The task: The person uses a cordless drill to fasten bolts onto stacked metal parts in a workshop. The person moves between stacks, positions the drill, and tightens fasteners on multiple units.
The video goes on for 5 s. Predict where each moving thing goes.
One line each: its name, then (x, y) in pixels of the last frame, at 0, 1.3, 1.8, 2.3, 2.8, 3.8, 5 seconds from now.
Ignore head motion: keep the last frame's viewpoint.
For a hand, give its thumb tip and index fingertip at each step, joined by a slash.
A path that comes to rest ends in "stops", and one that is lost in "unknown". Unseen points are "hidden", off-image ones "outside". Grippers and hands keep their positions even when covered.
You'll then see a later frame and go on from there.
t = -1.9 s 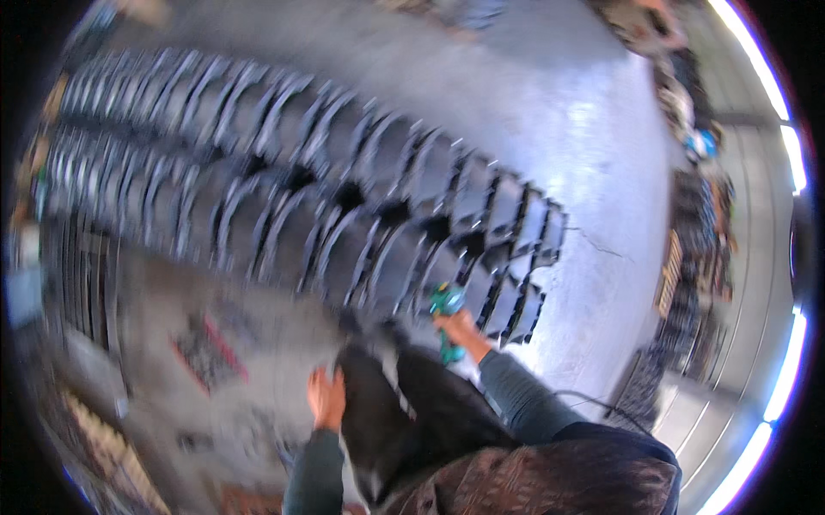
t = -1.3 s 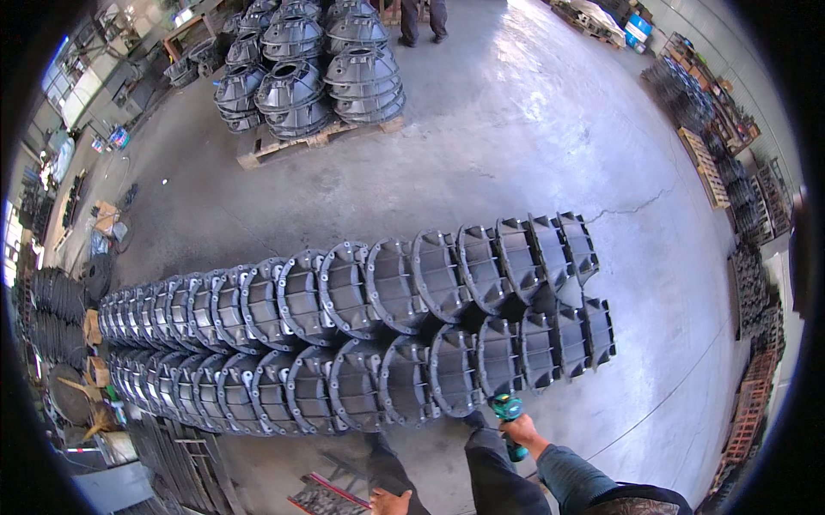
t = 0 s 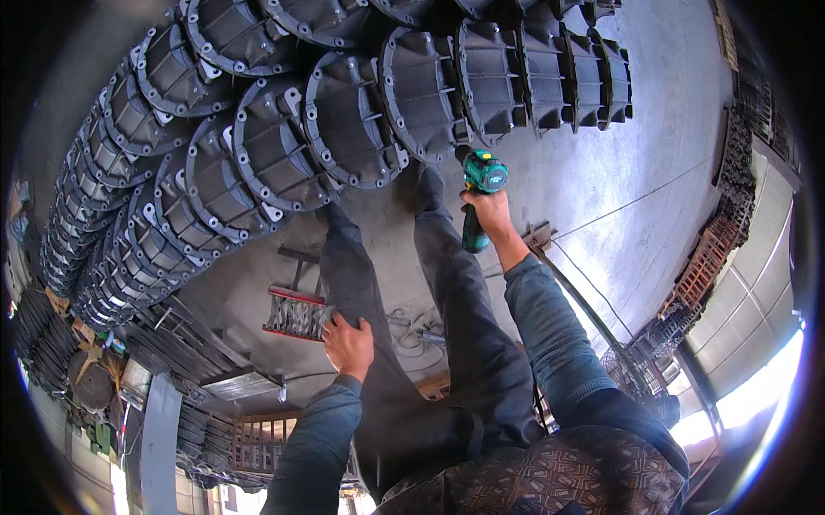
green cordless drill: (482, 184) (506, 167) (476, 59) (481, 47) (481, 41) (421, 52) (405, 50)
right hand: (462, 196)/(465, 189) (491, 183)/(493, 178) (458, 71)/(459, 70) (465, 63)/(466, 62) (470, 64)/(472, 63) (412, 78)/(412, 70) (399, 75)/(400, 72)

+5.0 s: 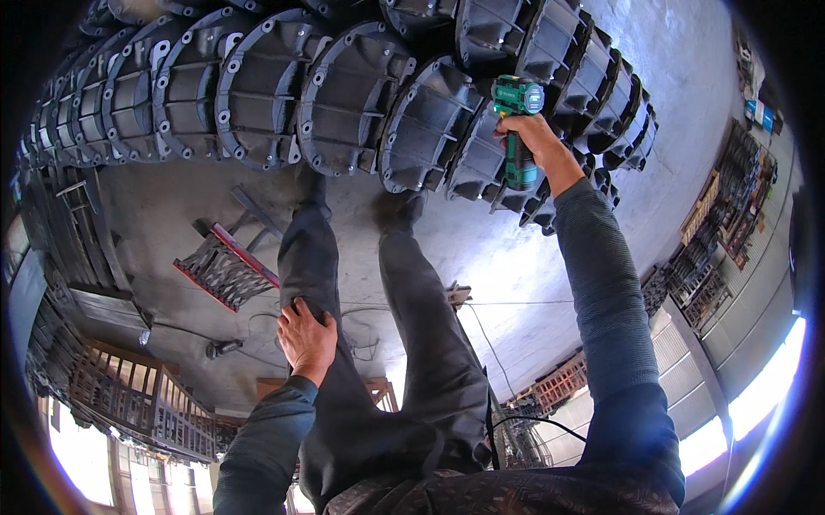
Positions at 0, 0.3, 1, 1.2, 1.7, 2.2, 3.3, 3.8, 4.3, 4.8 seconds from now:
green cordless drill: (517, 112) (515, 114) (524, 114) (524, 166) (459, 227) (450, 228) (454, 218) (411, 222) (397, 212) (399, 209)
left hand: (325, 315)/(295, 300) (324, 315)/(296, 300) (327, 312)/(298, 300) (328, 311)/(300, 300) (326, 313)/(298, 300) (325, 316)/(296, 301) (326, 318)/(296, 304) (321, 318)/(295, 308) (315, 318)/(289, 307) (302, 311)/(277, 299)
right hand: (497, 125)/(496, 121) (495, 130)/(499, 131) (506, 127)/(505, 121) (506, 184)/(503, 169) (442, 240)/(442, 231) (431, 234)/(431, 234) (441, 231)/(443, 228) (398, 240)/(398, 233) (383, 226)/(387, 224) (385, 224)/(399, 218)

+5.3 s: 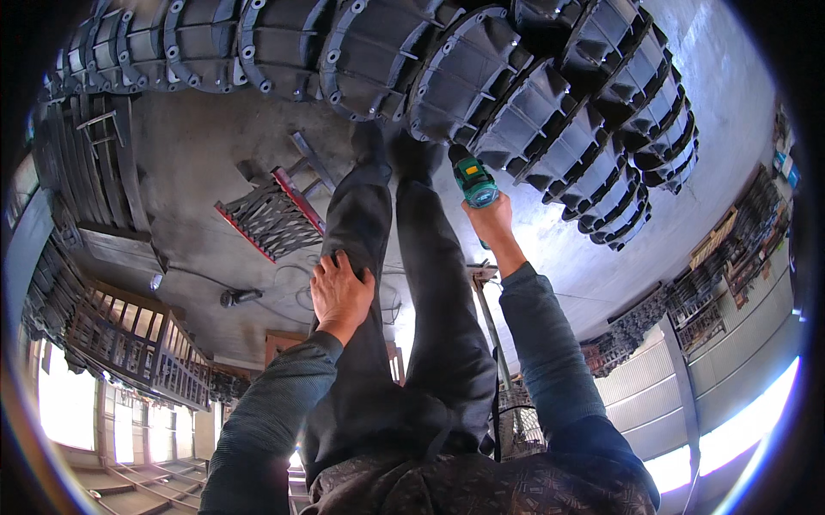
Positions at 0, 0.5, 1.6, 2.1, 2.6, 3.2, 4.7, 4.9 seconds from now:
green cordless drill: (476, 188) (483, 202) (511, 292) (514, 296) (458, 303) (389, 283) (297, 405) (257, 438)
left hand: (364, 271)/(337, 253) (366, 265)/(344, 243) (502, 270)/(484, 206) (485, 254)/(481, 199) (421, 244)/(457, 200) (325, 178)/(351, 153) unknown
right hand: (462, 205)/(476, 194) (476, 220)/(484, 208) (504, 330)/(466, 299) (515, 328)/(474, 309) (467, 339)/(425, 328) (399, 325)/(347, 303) (360, 416)/(269, 451) (315, 442)/(233, 492)

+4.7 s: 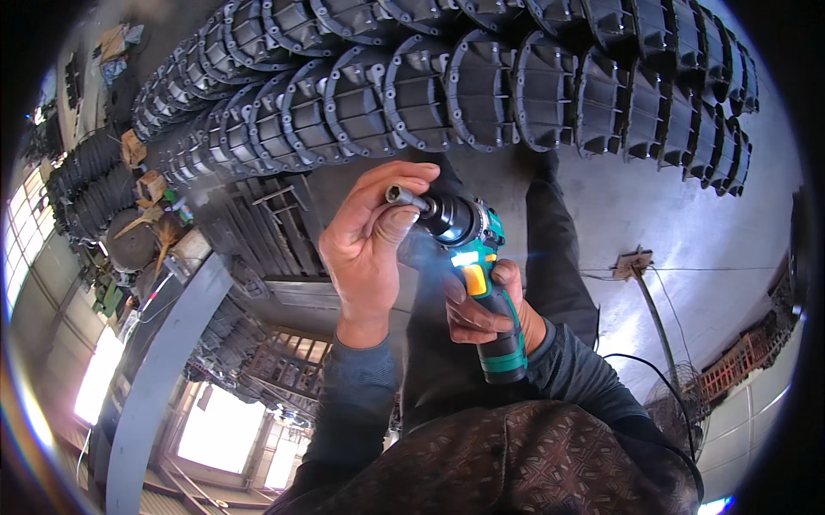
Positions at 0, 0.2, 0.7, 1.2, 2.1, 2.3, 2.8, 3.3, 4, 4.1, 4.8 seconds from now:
green cordless drill: (476, 257) (457, 271) (450, 271) (517, 171) (589, 85) (598, 83) (601, 79) (600, 78) (544, 65) (542, 65) (545, 57)
left hand: (418, 208)/(419, 181) (410, 232)/(406, 205) (401, 238)/(392, 214) (411, 189)/(400, 170) (453, 243)/(443, 235) (454, 244)/(445, 236) (456, 244)/(447, 241) (459, 246)/(450, 243) (463, 247)/(455, 249) (463, 248)/(455, 250) (465, 254)/(457, 255)
right hand: (507, 272)/(461, 281) (484, 280)/(437, 312) (480, 275)/(433, 310) (510, 183)/(486, 179) (574, 94)/(574, 94) (583, 89)/(583, 87) (589, 93)/(589, 87) (589, 91)/(588, 87) (532, 80)/(536, 79) (530, 80)/(535, 78) (539, 78)/(539, 70)

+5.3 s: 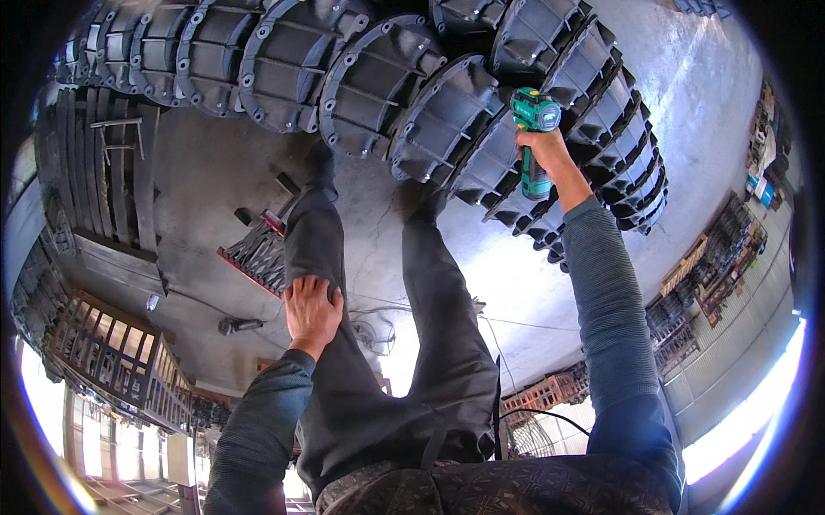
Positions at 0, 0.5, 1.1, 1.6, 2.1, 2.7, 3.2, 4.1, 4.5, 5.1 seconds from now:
green cordless drill: (535, 127) (546, 135) (457, 229) (452, 228) (453, 225) (452, 221) (422, 225) (401, 200) (403, 203) (387, 197)
left hand: (337, 291)/(325, 286) (338, 290)/(327, 287) (332, 290)/(323, 286) (325, 290)/(316, 286) (320, 289)/(311, 284) (323, 289)/(314, 286) (321, 290)/(313, 286) (303, 281)/(296, 275) (302, 280)/(294, 279) (295, 284)/(288, 278)
right hand: (514, 139)/(516, 133) (528, 146)/(527, 141) (438, 242)/(438, 240) (433, 234)/(435, 223) (434, 234)/(436, 228) (437, 230)/(438, 228) (404, 245)/(404, 242) (380, 212)/(386, 205) (382, 217)/(396, 214) (378, 218)/(393, 207)

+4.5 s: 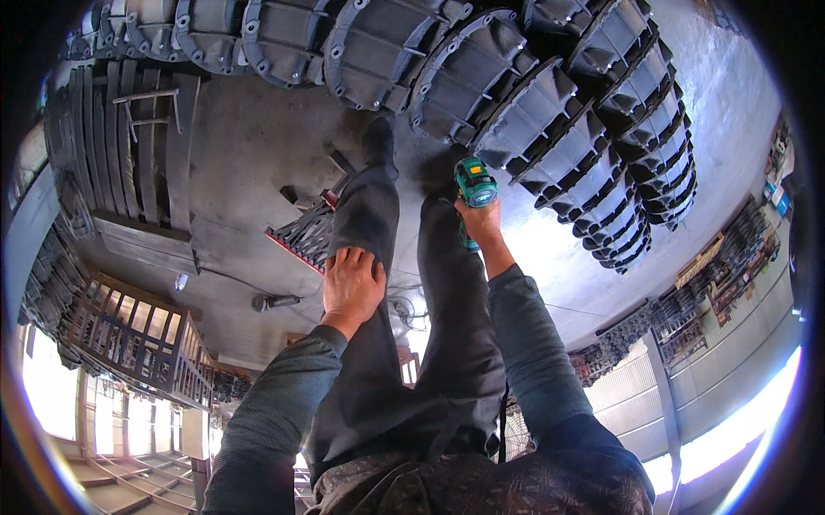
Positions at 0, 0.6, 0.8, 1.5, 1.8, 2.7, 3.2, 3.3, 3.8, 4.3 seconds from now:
green cordless drill: (473, 189) (461, 182) (485, 212) (534, 107) (549, 107) (553, 103) (537, 93) (506, 71) (489, 47) (495, 49)
left hand: (380, 265)/(370, 263) (371, 268)/(362, 262) (356, 263)/(349, 251) (251, 230)/(241, 217) (250, 233)/(241, 222) (254, 237)/(245, 228) (262, 238)/(252, 231) stops
right hand: (453, 201)/(464, 198) (452, 203)/(465, 193) (466, 227)/(472, 217) (510, 106)/(512, 99) (525, 104)/(527, 99) (528, 104)/(528, 104) (506, 104)/(505, 90) (475, 81)/(477, 75) (458, 52)/(463, 48) (469, 57)/(472, 50)

